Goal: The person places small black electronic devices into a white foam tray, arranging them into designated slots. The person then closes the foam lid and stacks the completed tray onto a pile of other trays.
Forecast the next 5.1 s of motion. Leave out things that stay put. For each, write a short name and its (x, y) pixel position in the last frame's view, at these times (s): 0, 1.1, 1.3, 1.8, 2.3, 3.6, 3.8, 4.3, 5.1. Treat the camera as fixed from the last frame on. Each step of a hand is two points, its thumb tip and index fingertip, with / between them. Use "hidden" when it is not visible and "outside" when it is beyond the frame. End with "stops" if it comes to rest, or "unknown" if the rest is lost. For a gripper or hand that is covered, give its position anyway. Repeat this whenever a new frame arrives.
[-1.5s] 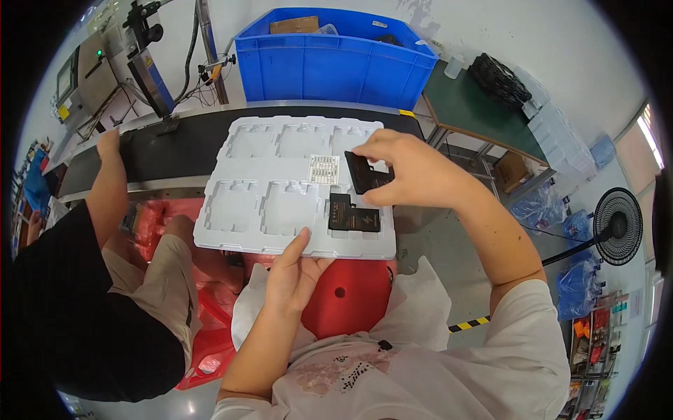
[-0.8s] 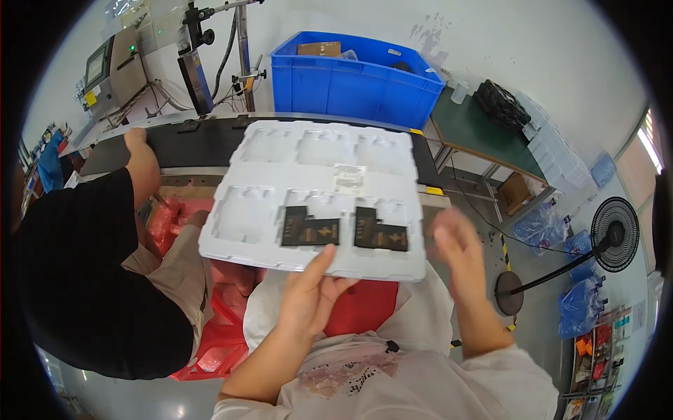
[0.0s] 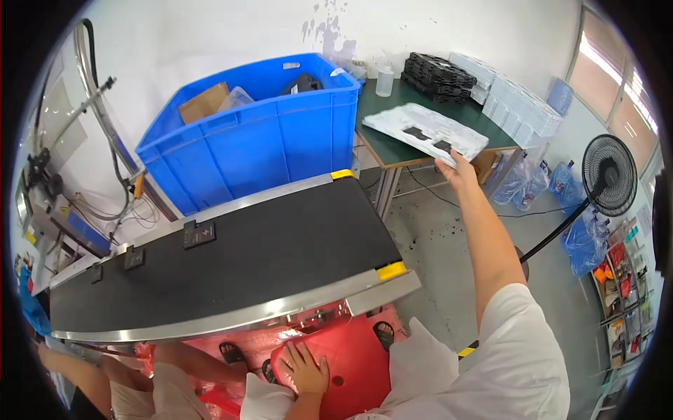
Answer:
white slotted tray: (425, 132) (390, 131) stops
black L-shaped battery: (200, 234) (304, 192) (291, 187) (241, 196) (238, 205) (163, 217) (174, 224) (147, 225) (209, 234)
black L-shaped battery: (135, 258) (135, 258) (135, 258) (135, 258) (239, 218) hidden hidden hidden hidden
black L-shaped battery: (96, 274) (96, 274) (96, 274) (96, 274) (96, 274) (162, 242) (167, 251) hidden hidden
black L-shaped battery: hidden (94, 274) (94, 274) (94, 274) (94, 274) (94, 274) (94, 274) (94, 274) (237, 234)
left hand: (324, 359)/(299, 345) (327, 358)/(302, 344) (335, 354)/(309, 343) (360, 370)/(347, 354) (363, 365)/(352, 351) unknown
right hand: (453, 148)/(451, 148) (306, 205)/(285, 187) (285, 205)/(266, 179) (230, 223)/(214, 191) (245, 217)/(231, 192) (157, 241)/(156, 218) (177, 242)/(178, 219) (142, 251)/(141, 227) (215, 246)/(222, 219)

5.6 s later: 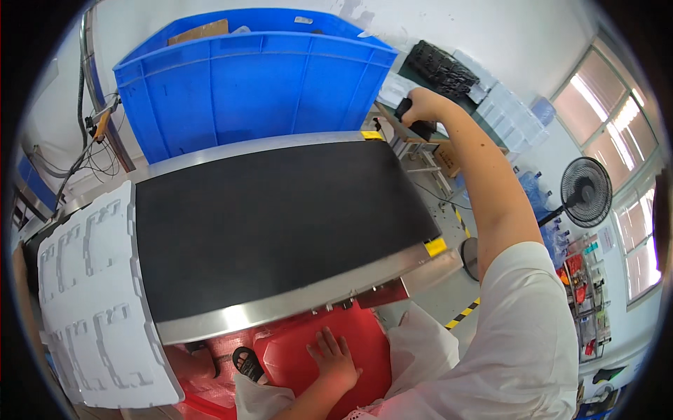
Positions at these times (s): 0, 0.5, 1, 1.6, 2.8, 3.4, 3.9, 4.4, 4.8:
white slotted tray: (97, 304) (97, 304) (159, 245) (298, 410) (339, 371) stops
black L-shaped battery: hidden hidden hidden (57, 253) (57, 253) (57, 253) (57, 253) (225, 167) (348, 349)
black L-shaped battery: hidden hidden hidden hidden hidden hidden hidden (77, 277) (106, 258)
left hand: (360, 368)/(339, 337) (354, 369)/(336, 336) (208, 321)/(205, 286) outside unknown
right hand: (408, 123)/(412, 109) (412, 140)/(422, 107) (446, 340)/(450, 326) (396, 372)/(376, 386) unknown

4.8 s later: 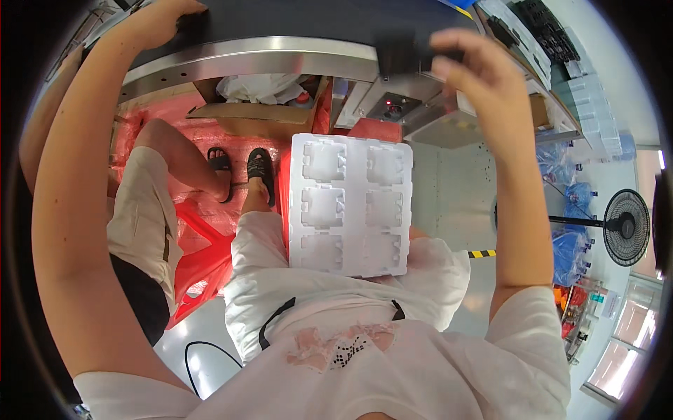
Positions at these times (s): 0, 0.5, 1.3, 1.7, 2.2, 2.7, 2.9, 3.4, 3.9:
black L-shaped battery: (405, 55) (387, 168) stops
black L-shaped battery: (191, 23) (205, 13) (330, 162) stops
black L-shaped battery: hidden hidden outside outside outside outside outside (409, 196) (393, 220)
black L-shaped battery: hidden hidden hidden (112, 32) (112, 32) (112, 32) (112, 32) (189, 25) (315, 53)
left hand: (160, 30)/(196, 8) outside (331, 153)/(328, 136) (313, 175)/(278, 158) (317, 177)/(277, 172) (225, 111)/(233, 98) (195, 2)/outside outside (324, 18)/(313, 11)
right hand: (438, 70)/(441, 48) (396, 156)/(391, 150) (388, 187)/(388, 165) (390, 186)/(390, 166) (372, 112)/(367, 99) outside outside (425, 195)/(420, 174) (393, 205)/(390, 196)

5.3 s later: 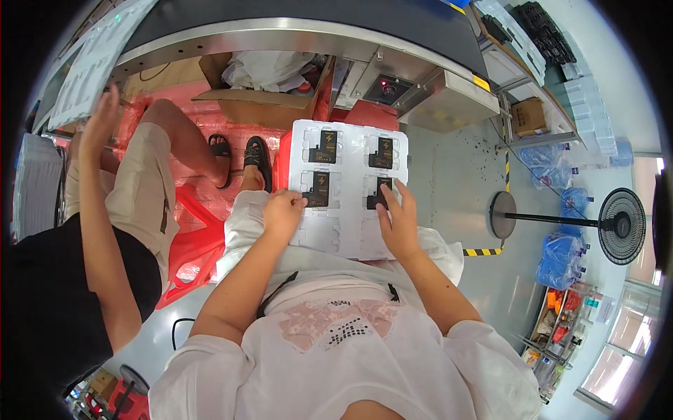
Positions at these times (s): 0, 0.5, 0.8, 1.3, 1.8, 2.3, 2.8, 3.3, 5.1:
black L-shaped battery: (107, 17) (107, 17) (439, 1) (518, 57) (392, 232) (364, 237) (371, 233) (380, 247) hidden
black L-shaped battery: hidden outside outside outside (282, 45) (302, 133) (321, 210) (311, 227) hidden
white slotted tray: (97, 58) (97, 58) (97, 58) (97, 58) (97, 58) (97, 58) (97, 58) (97, 58) (349, 200)
left hand: (304, 200)/(298, 201) (301, 202)/(294, 207) (307, 205)/(301, 203) (302, 202)/(294, 201) (428, 7)/(435, 12) (452, 18)/(454, 14) (370, 201)/(366, 195) (317, 221)/(313, 210) (299, 206)/(281, 195)
right hand: (381, 208)/(383, 188) (457, 11)/outside (448, 20)/(448, 7) (522, 79)/(523, 71) (405, 224)/(401, 216) (373, 247)/(373, 230) (381, 250)/(374, 236) (424, 228)/(425, 211) (421, 175)/(415, 161)

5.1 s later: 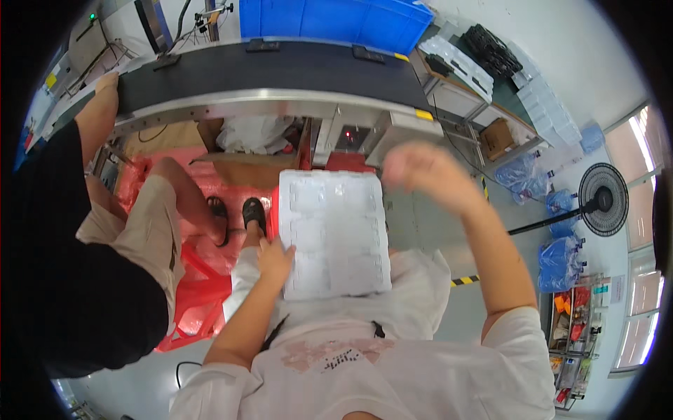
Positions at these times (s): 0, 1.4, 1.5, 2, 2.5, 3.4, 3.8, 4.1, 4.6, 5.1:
black L-shaped battery: (368, 54) (354, 195) (358, 197) (356, 196) (365, 198) stops
black L-shaped battery: (263, 45) (301, 188) (302, 194) (309, 192) (307, 195) (311, 194) stops
black L-shaped battery: (166, 63) (166, 63) (166, 63) (166, 63) (166, 63) (393, 183) (369, 233) stops
black L-shaped battery: hidden (200, 53) (200, 53) (200, 53) (200, 53) (200, 53) (200, 53) (200, 53) (433, 74) (364, 273)
black L-shaped battery: hidden (147, 67) (147, 67) (147, 67) (147, 67) (147, 67) (147, 67) (147, 67) (257, 83) (355, 117)
left hand: (294, 249)/(277, 241) (303, 172)/(304, 171) (303, 179)/(304, 180) (298, 198)/(286, 176) (304, 218)/(286, 198) (299, 202)/(291, 201) (296, 201)/(284, 194) (310, 194)/(297, 184) (345, 55)/(353, 50) (361, 87)/(361, 79)
right hand: (383, 195)/(379, 188) (368, 188)/(365, 176) (369, 189)/(366, 177) (357, 208)/(353, 194) (373, 158)/(357, 147) (402, 182)/(400, 173) (403, 183)/(410, 166) (425, 51)/(443, 58) (447, 73)/(444, 64) (371, 271)/(368, 259)

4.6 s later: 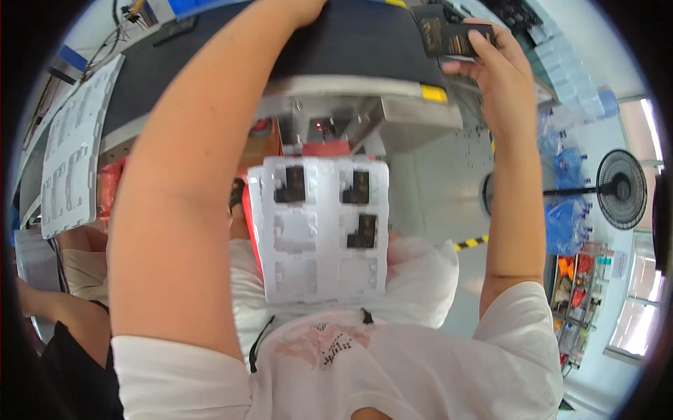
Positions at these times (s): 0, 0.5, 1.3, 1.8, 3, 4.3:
black L-shaped battery: (450, 35) (360, 272) stops
black L-shaped battery: (172, 91) (330, 97) (295, 233) stops
black L-shaped battery: (175, 29) hidden hidden (390, 24) (300, 291) (305, 265)
white slotted tray: (78, 147) (78, 147) (78, 147) (78, 147) (78, 147) (463, 340)
left hand: (311, 7)/outside (328, 66)/(328, 49) (295, 219)/(289, 200) (299, 255)/(280, 234) (289, 257)/(273, 247) (310, 277)/(305, 258)
right hand: (473, 36)/(466, 19) (366, 270)/(362, 258) (444, 187)/(450, 173) (391, 6)/(411, 17) (467, 193)/(506, 169) (468, 302)/(486, 275)

